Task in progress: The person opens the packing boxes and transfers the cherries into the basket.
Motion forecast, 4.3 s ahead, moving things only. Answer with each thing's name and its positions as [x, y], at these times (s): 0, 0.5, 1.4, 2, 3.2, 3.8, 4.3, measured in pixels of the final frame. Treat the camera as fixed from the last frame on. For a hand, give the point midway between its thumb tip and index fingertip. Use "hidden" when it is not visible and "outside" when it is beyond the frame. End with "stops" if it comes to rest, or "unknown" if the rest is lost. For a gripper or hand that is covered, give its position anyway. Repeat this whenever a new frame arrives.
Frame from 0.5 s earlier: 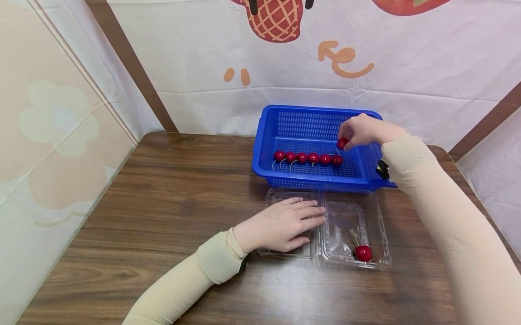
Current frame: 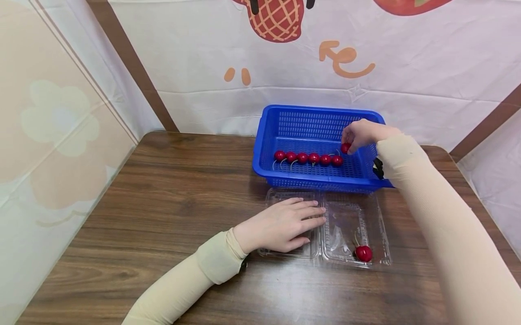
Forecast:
red cherry: [346, 148] [346, 154] [344, 159] [345, 160] stops
right hand: [335, 150] [336, 154] [336, 160] [336, 160] [335, 143] [335, 148] [344, 155]

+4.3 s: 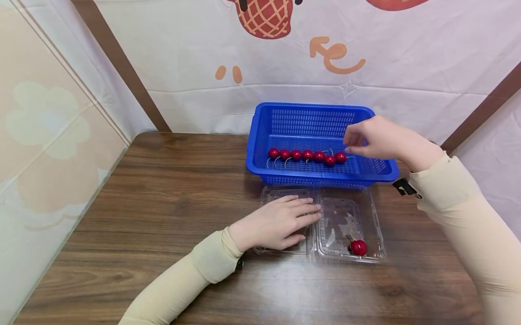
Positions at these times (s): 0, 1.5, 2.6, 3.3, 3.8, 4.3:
red cherry: [358, 247] [358, 247] [358, 247] [357, 243] [352, 234] [347, 228]
right hand: [336, 150] [348, 205] [342, 232] [342, 240] [338, 236] [333, 233]

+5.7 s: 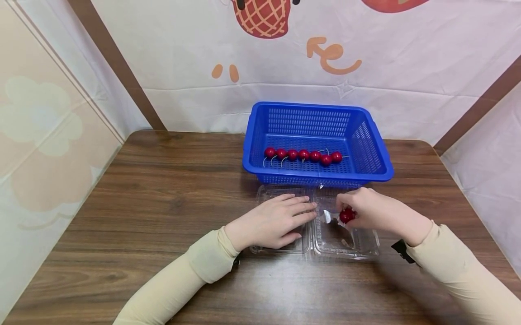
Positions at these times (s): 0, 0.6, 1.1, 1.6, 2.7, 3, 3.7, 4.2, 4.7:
red cherry: [347, 215] [354, 199] [357, 186] [359, 169] [350, 143] [346, 138] [346, 137] [343, 140] [343, 146]
right hand: [333, 221] [338, 206] [342, 191] [345, 174] [336, 146] [334, 141] [333, 139] [330, 142] [331, 148]

